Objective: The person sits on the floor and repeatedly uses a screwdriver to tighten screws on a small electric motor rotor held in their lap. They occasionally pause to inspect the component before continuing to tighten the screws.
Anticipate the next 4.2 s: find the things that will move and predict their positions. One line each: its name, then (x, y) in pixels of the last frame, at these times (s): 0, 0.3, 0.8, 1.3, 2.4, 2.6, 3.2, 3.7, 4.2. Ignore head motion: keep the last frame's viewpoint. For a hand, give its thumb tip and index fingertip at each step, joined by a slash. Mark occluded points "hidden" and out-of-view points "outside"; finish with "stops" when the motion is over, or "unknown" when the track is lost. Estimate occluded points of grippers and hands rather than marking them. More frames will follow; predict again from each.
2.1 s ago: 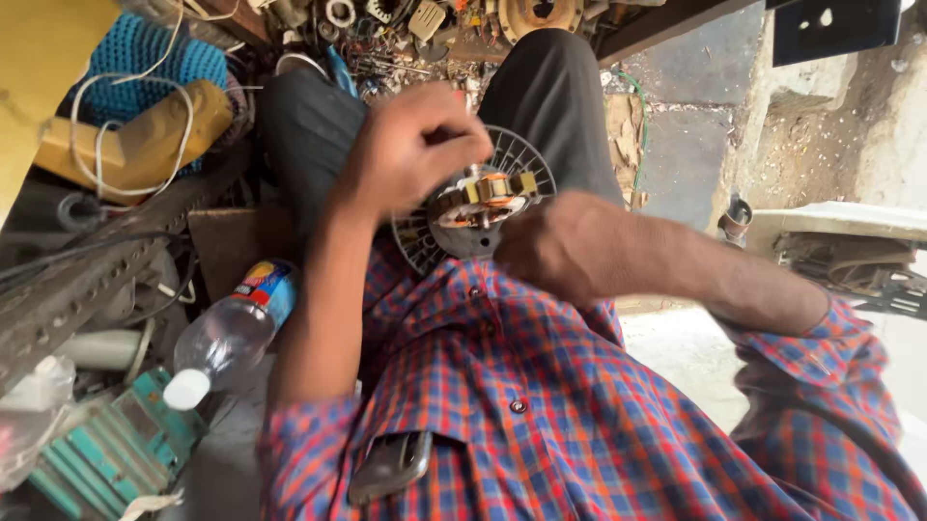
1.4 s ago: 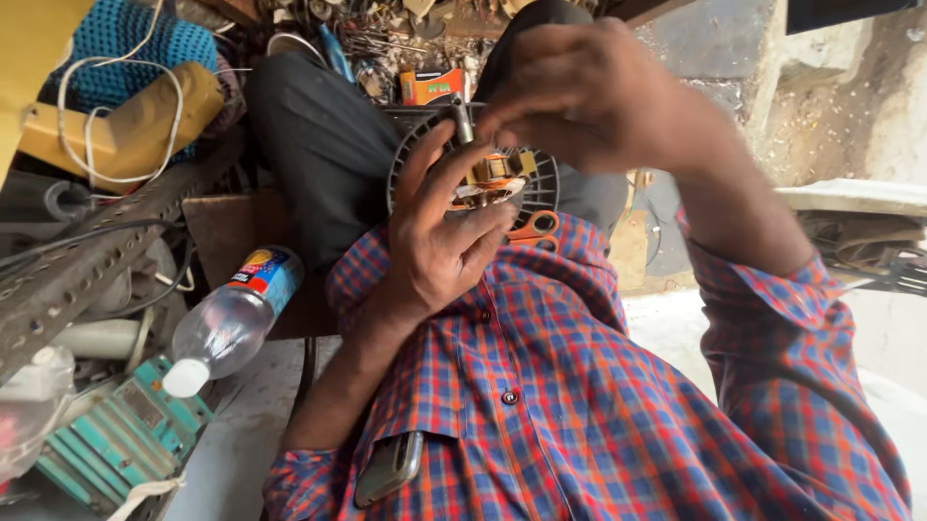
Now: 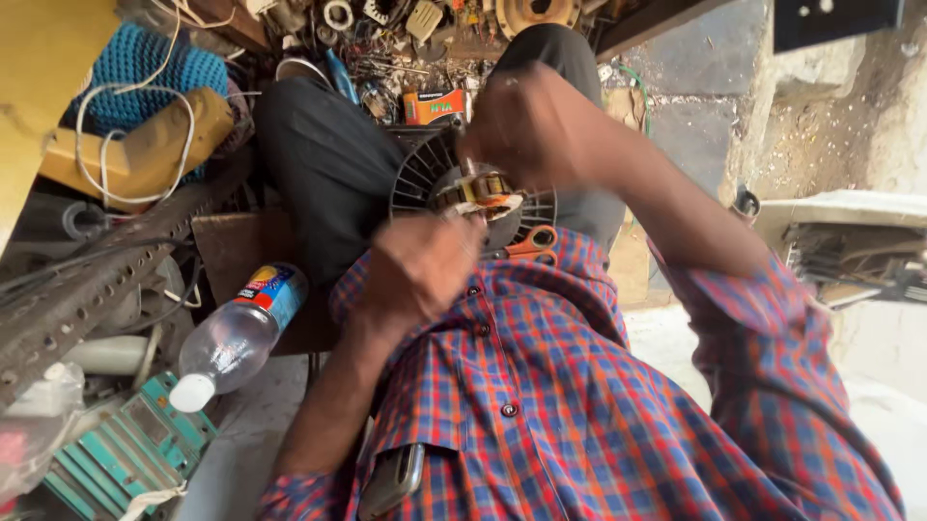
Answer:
left hand: (478, 231)/(475, 225) (508, 145)/(482, 136) (482, 135)/(467, 137) (464, 206)/(453, 205) (497, 217)/(485, 186) (451, 185)/(439, 191) (463, 216)/(453, 218) (495, 244)/(493, 224) (510, 132)/(497, 130)
right hand: (492, 165)/(478, 162) (557, 169)/(551, 160) (514, 102)/(510, 103) (485, 138)/(481, 129) (512, 248)/(495, 236) (509, 121)/(505, 120) (482, 137)/(479, 134) (516, 231)/(503, 223) (525, 265)/(511, 257)

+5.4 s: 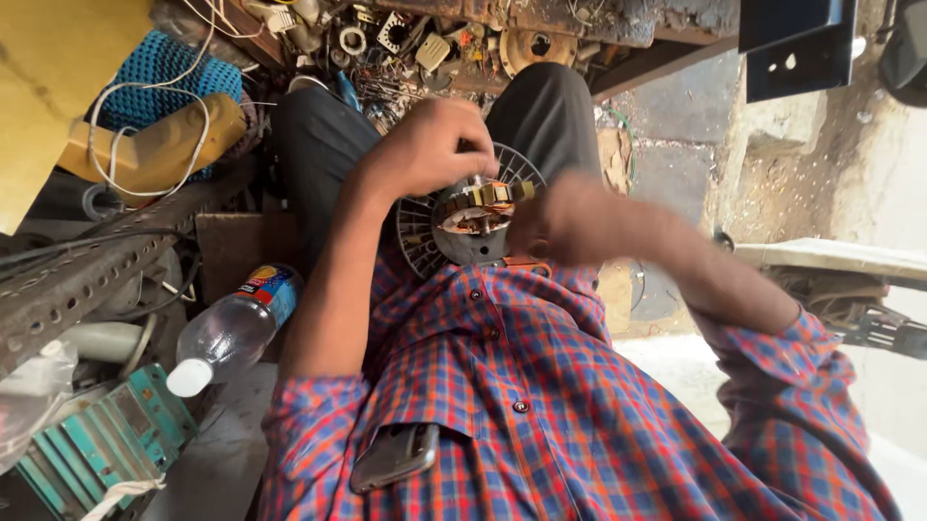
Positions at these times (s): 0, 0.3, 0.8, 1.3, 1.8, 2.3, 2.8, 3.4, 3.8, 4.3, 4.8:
thin pale tube tool: hidden hidden hidden hidden hidden (536, 130) (551, 129) (570, 128) (584, 127) (583, 169) hidden
left hand: (510, 164)/(503, 154) (484, 241)/(479, 232) (490, 189)/(483, 183) (493, 215)/(495, 179) (489, 153)/(477, 148) (499, 238)/(495, 224) (505, 151)/(497, 143) (517, 156)/(500, 145) (483, 148)/(469, 150) (494, 154)/(488, 148) (484, 217)/(478, 211)
right hand: (530, 240)/(513, 232) (492, 169)/(483, 166) (519, 283)/(510, 274) (557, 186)/(541, 172) (543, 176)/(542, 170) (509, 206)/(507, 189) (530, 259)/(535, 254) (553, 162)/(542, 156) (557, 214)/(544, 202) (554, 222)/(540, 209) (496, 156)/(489, 153)

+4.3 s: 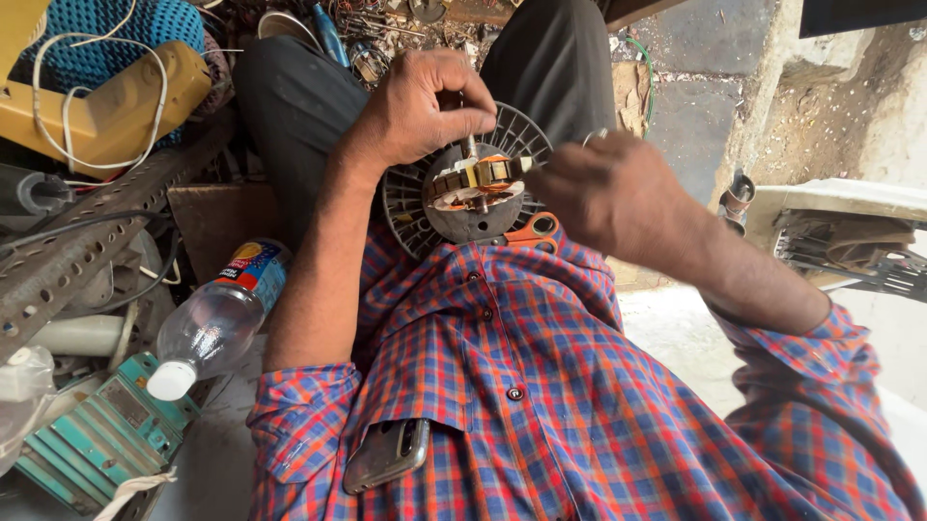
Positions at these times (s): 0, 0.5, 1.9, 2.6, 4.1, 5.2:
motor core with copper windings and metal shaft: (477, 181) (490, 175) (497, 177) (486, 194) (477, 184) (482, 195)
left hand: (489, 122)/(482, 114) (477, 209)/(469, 202) (451, 186)/(445, 183) (457, 140)/(449, 146) (515, 136)/(503, 122) (470, 158)/(453, 163)
right hand: (560, 202)/(543, 188) (491, 129)/(482, 126) (510, 106)/(502, 106) (506, 92)/(504, 89) (532, 168)/(535, 169) (506, 95)/(504, 91)

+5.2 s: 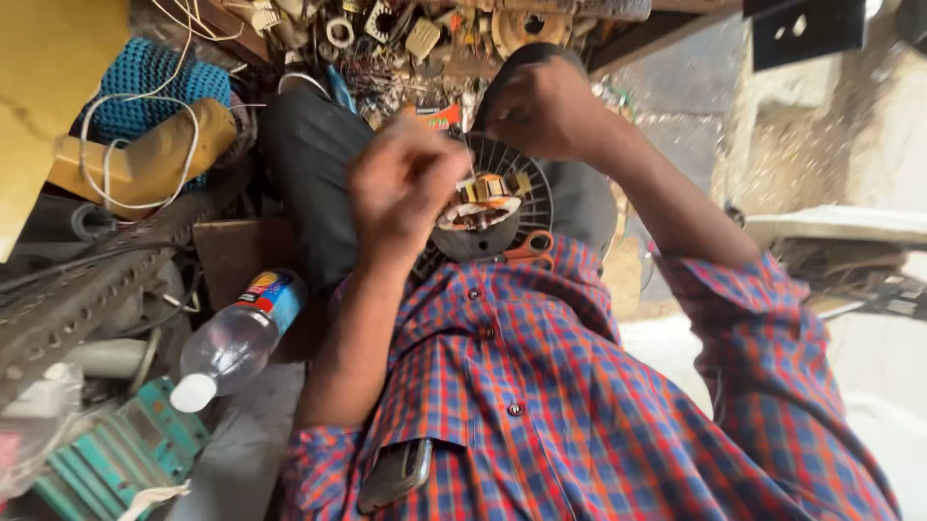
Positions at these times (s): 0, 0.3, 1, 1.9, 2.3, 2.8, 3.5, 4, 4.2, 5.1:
left hand: (468, 168)/(454, 174) (480, 141)/(478, 136) (489, 211)/(489, 193) (469, 153)/(458, 157) (490, 230)/(476, 206) (507, 144)/(493, 137) (489, 142)/(483, 134) (503, 126)/(485, 126) (499, 171)/(493, 163) (470, 219)/(462, 211)
right hand: (499, 121)/(497, 117) (526, 268)/(515, 254) (527, 258)/(496, 245) (497, 113)/(496, 110) (512, 251)/(497, 245) (519, 244)/(521, 238) (519, 243)/(520, 239) (516, 113)/(514, 115) (529, 267)/(524, 255) (495, 171)/(485, 173)

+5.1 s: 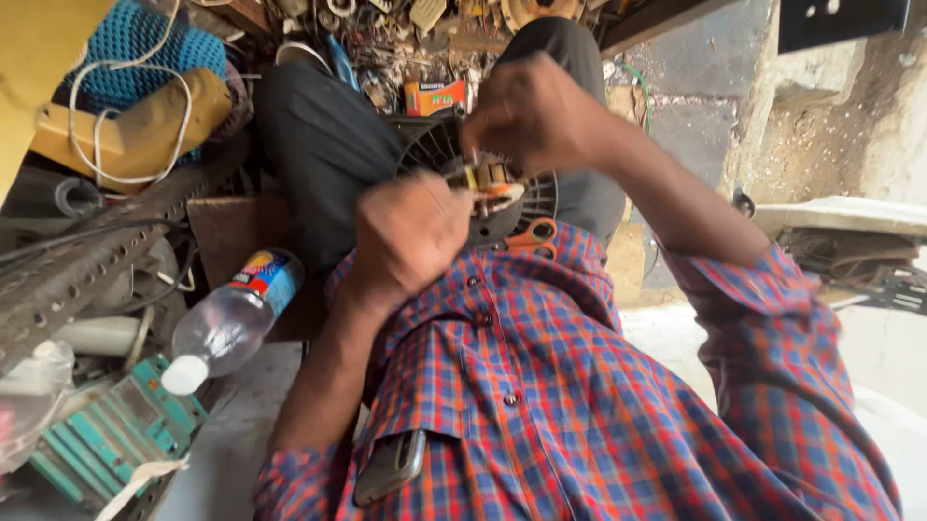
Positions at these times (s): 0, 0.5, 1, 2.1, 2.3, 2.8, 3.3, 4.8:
thin pale tube tool: hidden hidden hidden hidden (603, 110) (565, 123) (532, 134) hidden
left hand: (470, 209)/(461, 200) (472, 142)/(470, 134) (512, 136)/(491, 125) (469, 194)/(458, 190) (519, 198)/(496, 146) (466, 181)/(460, 176) (496, 223)/(492, 209) (476, 211)/(468, 208)
right hand: (497, 159)/(486, 160) (533, 265)/(517, 253) (539, 156)/(519, 152) (484, 123)/(478, 111) (541, 156)/(535, 148) (496, 107)/(497, 94) (522, 223)/(502, 217) (501, 139)/(502, 135)

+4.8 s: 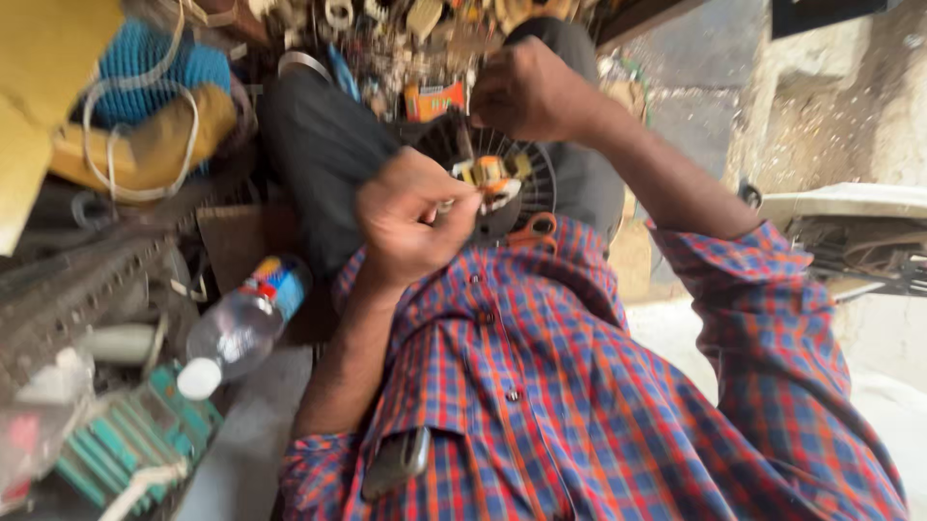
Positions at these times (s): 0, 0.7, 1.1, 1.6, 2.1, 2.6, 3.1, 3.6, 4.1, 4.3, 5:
left hand: (469, 206)/(461, 204) (457, 172)/(446, 177) (488, 169)/(490, 159) (501, 138)/(486, 130) (504, 108)/(477, 114) (469, 211)/(462, 212) (492, 218)/(494, 200) (492, 124)/(482, 115) (502, 122)/(475, 113) (494, 136)/(488, 128) (497, 186)/(489, 176)
right hand: (493, 136)/(495, 132) (507, 108)/(503, 111) (507, 254)/(490, 249) (535, 195)/(510, 193) (513, 91)/(509, 84) (488, 132)/(484, 135) (511, 231)/(490, 227) (554, 215)/(531, 215) (520, 97)/(519, 94) (528, 243)/(521, 236) (518, 254)/(508, 236)

